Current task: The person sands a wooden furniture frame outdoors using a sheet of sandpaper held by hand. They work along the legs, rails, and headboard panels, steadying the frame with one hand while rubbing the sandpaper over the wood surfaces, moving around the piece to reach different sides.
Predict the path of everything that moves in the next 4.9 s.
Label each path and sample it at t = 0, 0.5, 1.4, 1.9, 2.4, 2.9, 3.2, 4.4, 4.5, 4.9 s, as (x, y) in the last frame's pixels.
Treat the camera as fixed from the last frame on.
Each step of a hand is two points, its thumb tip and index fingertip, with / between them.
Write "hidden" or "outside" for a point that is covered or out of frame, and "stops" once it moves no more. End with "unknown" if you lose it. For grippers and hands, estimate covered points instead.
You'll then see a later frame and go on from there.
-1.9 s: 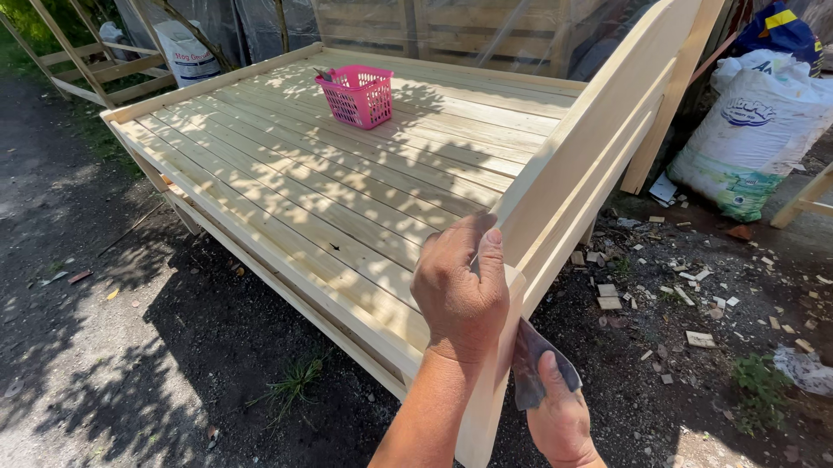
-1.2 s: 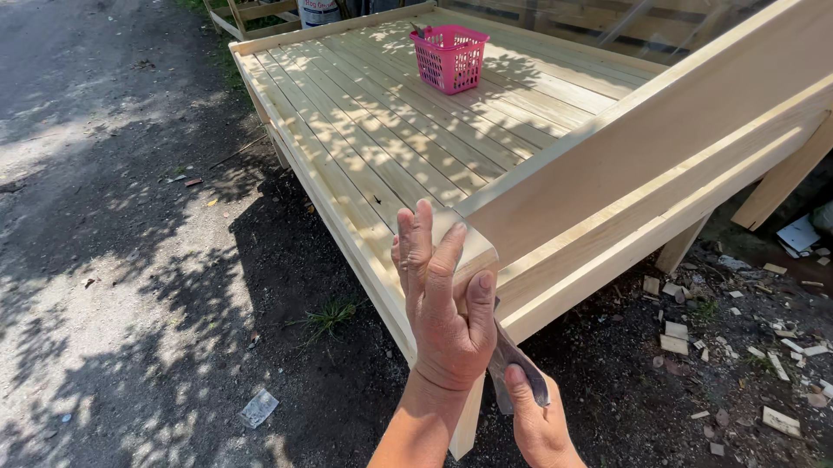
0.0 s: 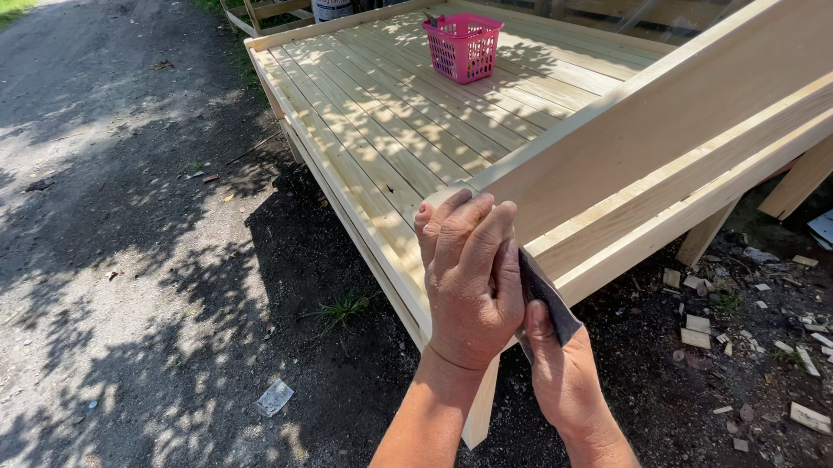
dark gray sandpaper sheet: (543, 296) (528, 315) (527, 357) (524, 384) (525, 406) (523, 425) (546, 419) hidden hidden hidden
left hand: (510, 232)/(514, 200) (491, 272)/(431, 240) (502, 313)/(425, 268) (498, 357)/(443, 337) (501, 379)/(458, 367) (503, 381)/(466, 377) (532, 395)/(544, 378) (528, 396)/(530, 384) stops
right hand: (542, 315)/(511, 288) (532, 328)/(512, 296) (533, 373)/(509, 349) (527, 396)/(507, 377) (531, 419)/(507, 396) (511, 416)/(496, 400) (516, 422)/(509, 399) (492, 406)/(491, 382) (500, 406)/(492, 386) (513, 414)/(503, 389)

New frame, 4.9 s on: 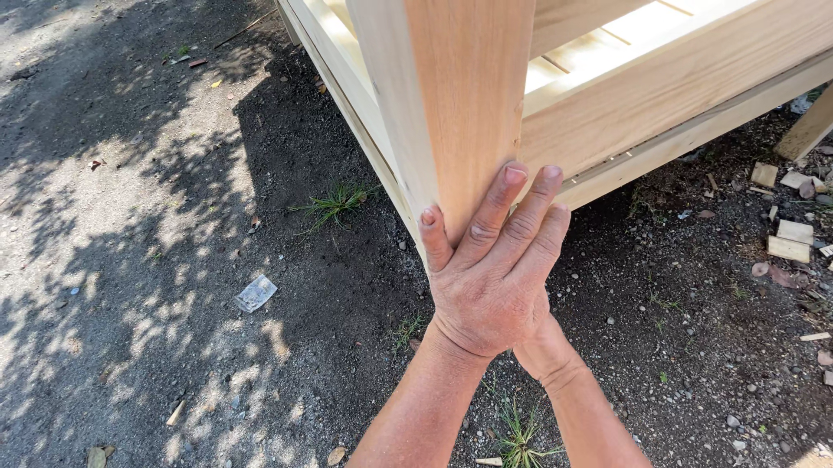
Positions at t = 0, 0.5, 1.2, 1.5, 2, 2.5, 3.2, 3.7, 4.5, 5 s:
dark gray sandpaper sheet: hidden hidden hidden hidden hidden hidden (510, 123) (612, 6) outside outside
left hand: (552, 232)/(560, 214) (551, 230)/(563, 216) (536, 247)/(558, 226) (538, 250)/(559, 224) (537, 253)/(556, 237) (495, 287)/(531, 258) (399, 124)/(370, 40) unknown
right hand: (525, 297)/(514, 271) (499, 289)/(498, 266) (497, 303)/(494, 290) (509, 311)/(489, 297) (494, 303)/(471, 293) (491, 318)/(464, 298) (464, 219)/(529, 131) (563, 96)/(550, 56) outside outside

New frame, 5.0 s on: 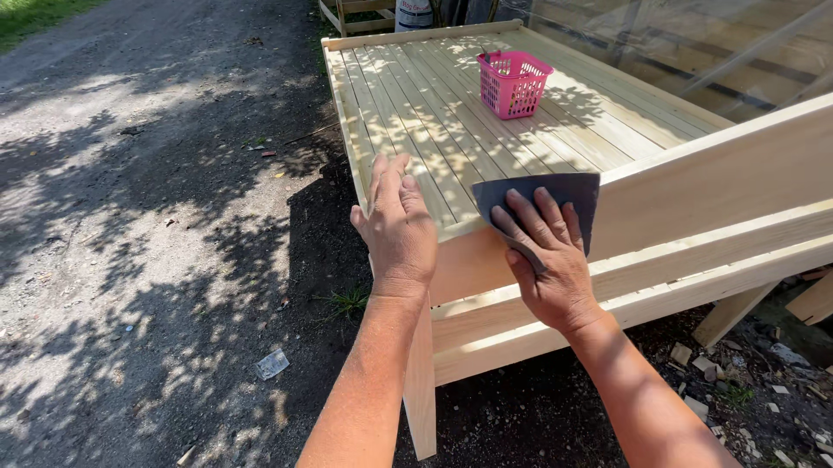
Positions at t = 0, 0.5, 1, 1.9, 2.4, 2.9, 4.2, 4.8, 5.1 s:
dark gray sandpaper sheet: (544, 205) (483, 214) (484, 214) (741, 132) (587, 173) (672, 163) (512, 200) (479, 263) (480, 263)
left hand: (406, 176)/(405, 158) (384, 173)/(382, 160) (397, 179)/(394, 165) (427, 216)/(416, 226) (372, 214)/(365, 230) (364, 192)/(373, 220) (354, 201)/(352, 218) (357, 195)/(355, 217) (356, 197)/(360, 223)
right hand: (514, 248)/(500, 212) (434, 268)/(422, 239) (440, 261)/(428, 231) (689, 145)/(684, 128) (548, 215)/(539, 179) (614, 186)/(620, 146) (483, 255)/(461, 220) (489, 293)/(445, 288) (486, 295)/(444, 290)

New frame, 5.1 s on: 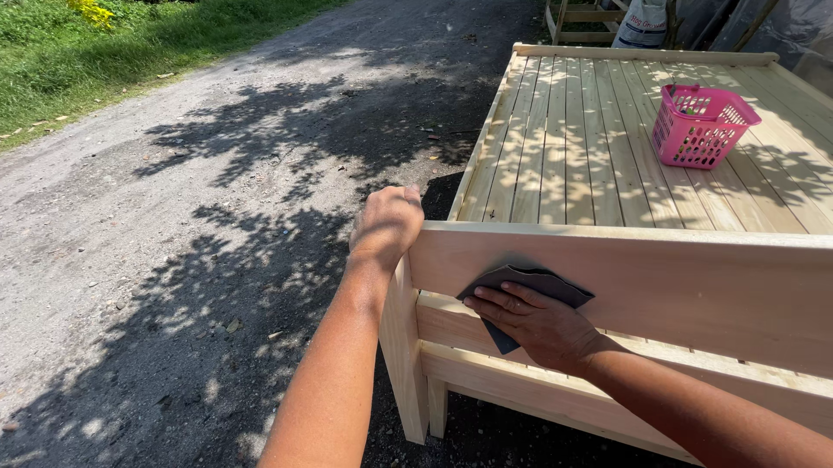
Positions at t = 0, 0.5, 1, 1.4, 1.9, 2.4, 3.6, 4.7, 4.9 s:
dark gray sandpaper sheet: (523, 295) (487, 290) (691, 341) (648, 332) (567, 314) (560, 316) (775, 368) (687, 343) outside
left hand: (412, 184)/(416, 209) (410, 183)/(409, 203) (481, 195)/(465, 228) (589, 200)/(563, 230) (584, 198)/(560, 231) (601, 210)/(582, 226) (569, 202)/(529, 228) (682, 199)/(623, 218) (680, 197)/(624, 216)
right hand: (517, 330)/(473, 303) (484, 320)/(443, 294) (669, 372)/(619, 339) (631, 363)/(589, 335) (551, 348)/(514, 317) (544, 347)/(509, 316) (743, 393)/(694, 360) (670, 376)/(631, 346) (811, 410)/(761, 374)

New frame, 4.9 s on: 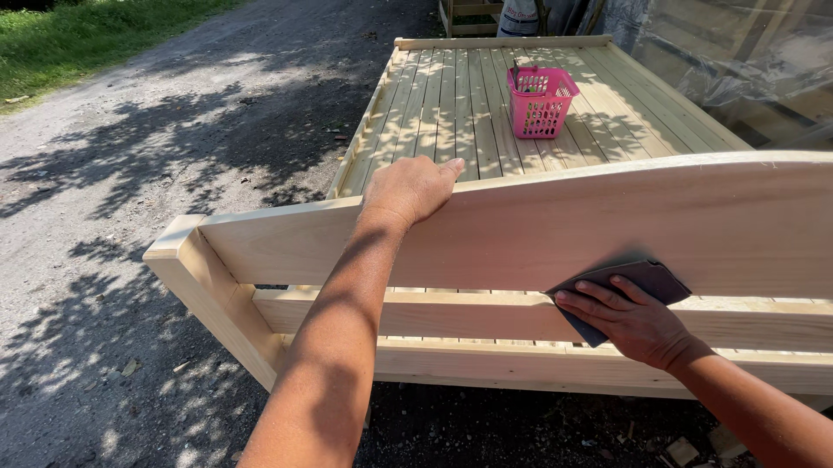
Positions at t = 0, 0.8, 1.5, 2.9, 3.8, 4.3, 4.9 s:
dark gray sandpaper sheet: (617, 292) (548, 286) (497, 285) (586, 189) outside outside (740, 164)
left hand: (458, 160)/(432, 184) (457, 165)/(436, 183) (452, 165)/(429, 182) (430, 185)/(434, 187) (500, 191)/(484, 201) (608, 231)/(582, 190) (603, 227)/(568, 189)
right hand: (597, 318)/(557, 297) (536, 320)/(496, 296) (489, 316)/(451, 296) (521, 214)/(512, 177) outside (753, 169)/(726, 154) (646, 176)/(627, 159)

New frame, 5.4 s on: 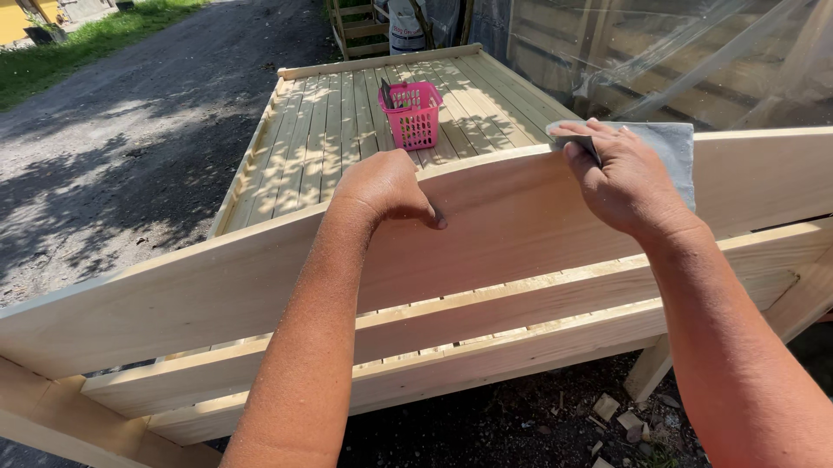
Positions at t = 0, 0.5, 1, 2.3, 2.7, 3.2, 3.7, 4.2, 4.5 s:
dark gray sandpaper sheet: (640, 153) (730, 138) (515, 153) (673, 143) (818, 127) (822, 131) (662, 143) (673, 142) (825, 130)
left hand: (434, 230)/(403, 201) (421, 226)/(381, 207) (421, 227)/(389, 207) (535, 203)/(496, 170) (533, 203)/(493, 174) (537, 207)/(497, 176) (541, 210)/(498, 179) (580, 205)/(539, 169) (578, 206)/(533, 176)
right hand: (569, 146)/(551, 134) (658, 123)/(657, 140) (437, 183)/(427, 174) (618, 148)/(600, 135) (775, 119)/(774, 135) (778, 124)/(760, 115) (639, 150)/(617, 141) (657, 145)/(633, 143) (811, 122)/(789, 138)

